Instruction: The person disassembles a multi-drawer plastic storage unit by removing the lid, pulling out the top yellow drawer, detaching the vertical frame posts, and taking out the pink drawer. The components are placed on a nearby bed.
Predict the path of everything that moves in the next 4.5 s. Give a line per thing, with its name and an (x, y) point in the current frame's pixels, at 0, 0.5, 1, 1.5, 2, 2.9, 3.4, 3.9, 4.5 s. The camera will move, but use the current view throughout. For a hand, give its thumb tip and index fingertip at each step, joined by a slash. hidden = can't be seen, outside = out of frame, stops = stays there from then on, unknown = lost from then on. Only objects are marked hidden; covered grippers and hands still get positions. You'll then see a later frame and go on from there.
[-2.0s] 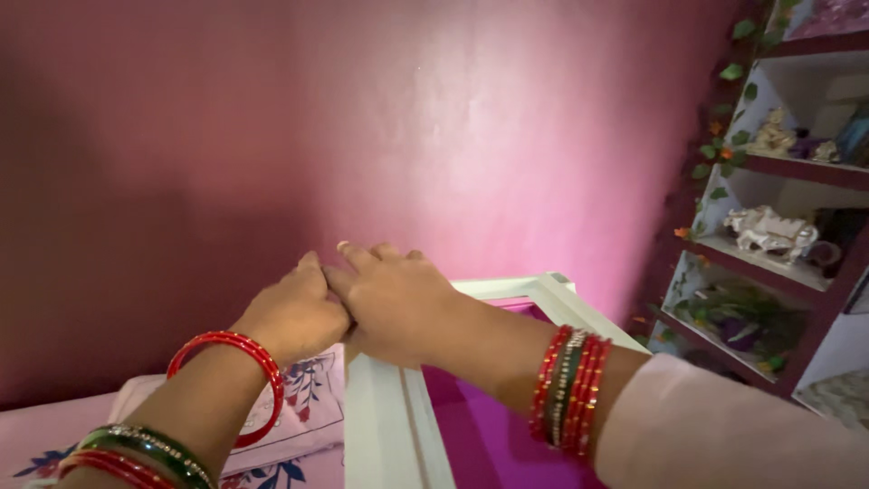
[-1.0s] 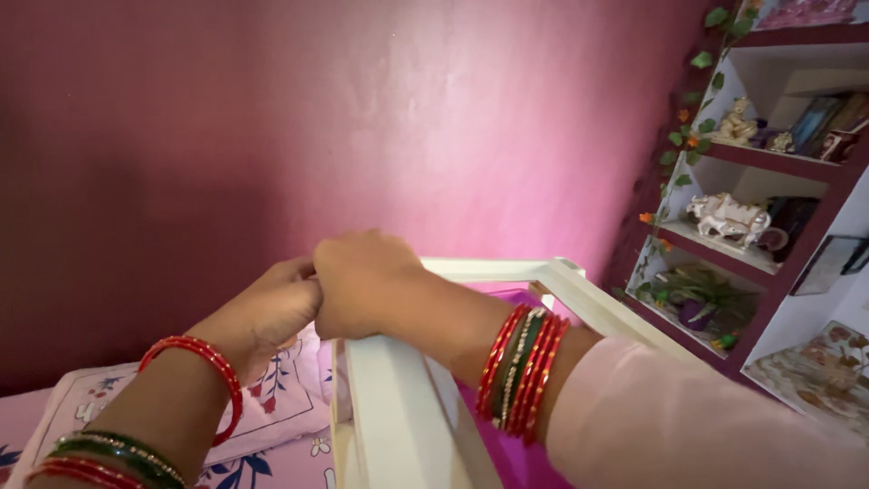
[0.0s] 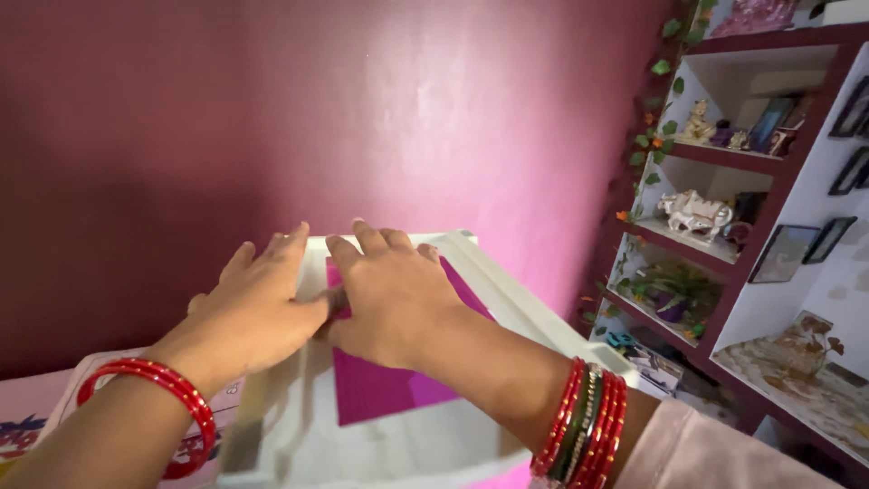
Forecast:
white rectangular plastic frame: (414, 333) (369, 287) (371, 294) (350, 276) (112, 287) outside outside outside outside
left hand: (325, 309)/(294, 228) (346, 340)/(330, 366) (381, 393)/(347, 362) (368, 394)/(334, 356) (174, 435)/(131, 384) outside outside outside outside
right hand: (338, 339)/(339, 237) (344, 391)/(358, 265) (382, 451)/(381, 366) (372, 455)/(364, 367) outside/(162, 406) outside outside outside outside

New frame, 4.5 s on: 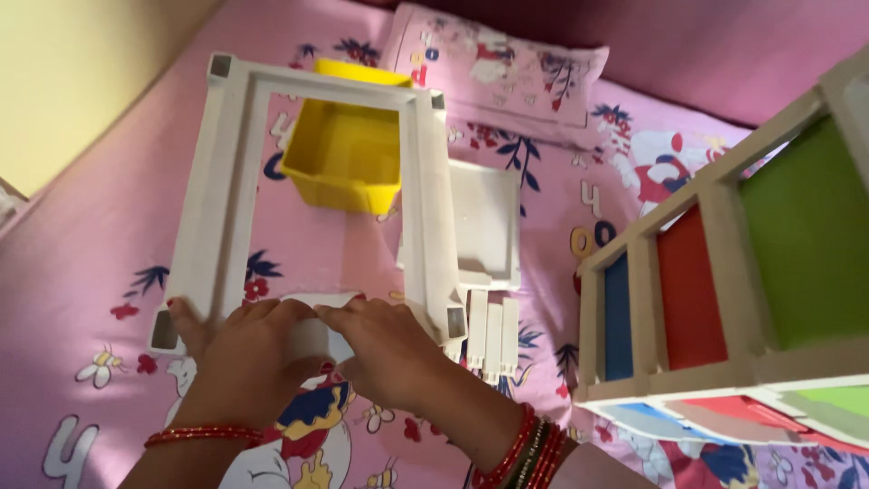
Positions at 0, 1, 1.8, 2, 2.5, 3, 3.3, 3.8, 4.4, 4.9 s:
white rectangular plastic frame: (323, 200) (334, 279) (340, 279) (340, 286) (342, 373) (342, 373) (342, 373) (342, 373) hidden hidden
left hand: (314, 372)/(308, 319) (327, 400)/(317, 369) (334, 409)/(322, 368) (334, 395)/(327, 354) (337, 345)/(325, 302) (410, 310)/(360, 243) (558, 321)/(459, 202) outside unknown
right hand: (349, 373)/(320, 311) (338, 405)/(327, 359) (350, 405)/(339, 373) (349, 387)/(337, 360) (359, 347)/(348, 312) (439, 338)/(446, 275) (621, 376)/(664, 270) unknown

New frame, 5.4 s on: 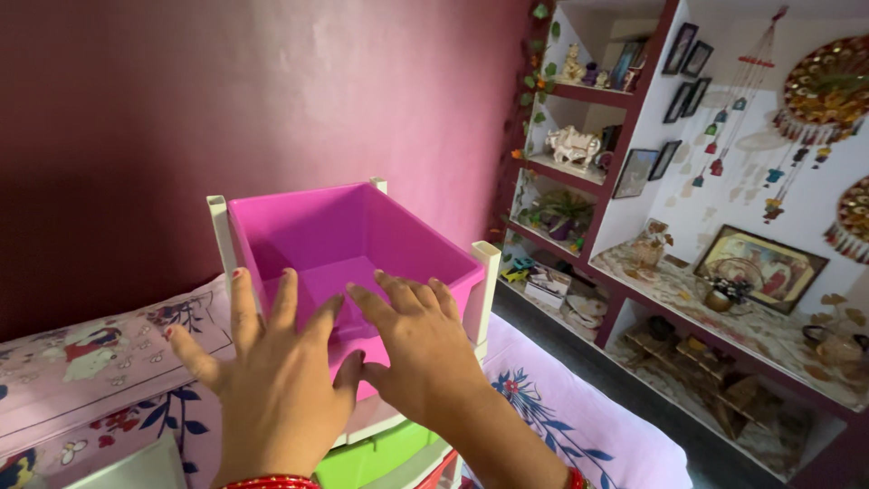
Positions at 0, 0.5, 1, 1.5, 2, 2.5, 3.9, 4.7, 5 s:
pink plastic drawer: (350, 272) (354, 282) (353, 238) (402, 202) (459, 197) (516, 223) (532, 267) (514, 261) (495, 271)
left hand: (352, 360)/(332, 295) (366, 338)/(364, 309) (401, 323)/(392, 279) (462, 300)/(464, 253) (512, 288)/(517, 236) (567, 313)/(567, 265) (536, 339)/(527, 313) (499, 331)/(494, 323) (481, 346)/(478, 340)
right hand: (367, 365)/(356, 281) (431, 326)/(405, 307) (469, 301)/(437, 280) (536, 288)/(505, 256) (593, 266)/(566, 239) (639, 294)/(611, 265) (568, 319)/(549, 304) (525, 325)/(511, 316) (502, 335)/(493, 325)

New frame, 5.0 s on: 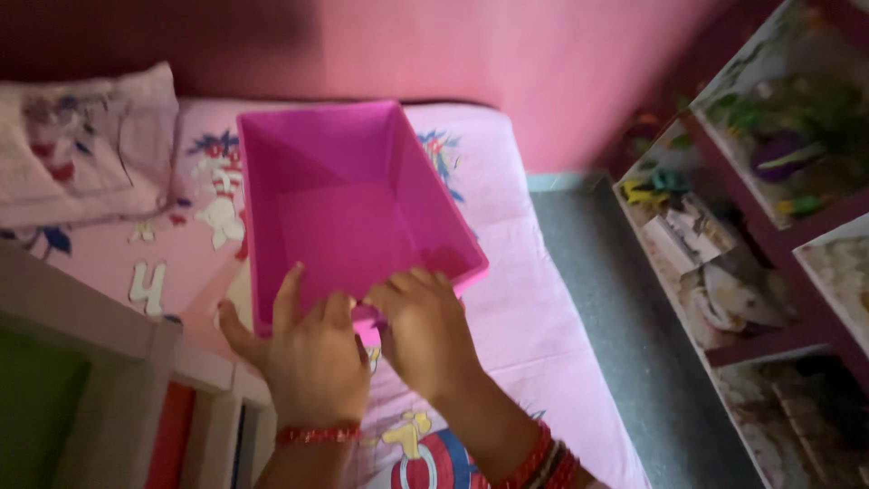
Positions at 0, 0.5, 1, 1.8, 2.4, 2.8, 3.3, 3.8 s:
pink plastic drawer: (350, 217) (370, 225) (363, 233) (360, 225) stops
left hand: (341, 327)/(342, 313) (343, 335)/(347, 319) (342, 355)/(346, 333) (347, 329)/(310, 278) (325, 288)/(231, 200) (168, 275)/outside unknown
right hand: (387, 325)/(372, 303) (379, 324)/(371, 311) (377, 340)/(369, 330) (366, 317)/(354, 265) (381, 280)/(362, 213) (316, 258)/(287, 130) unknown

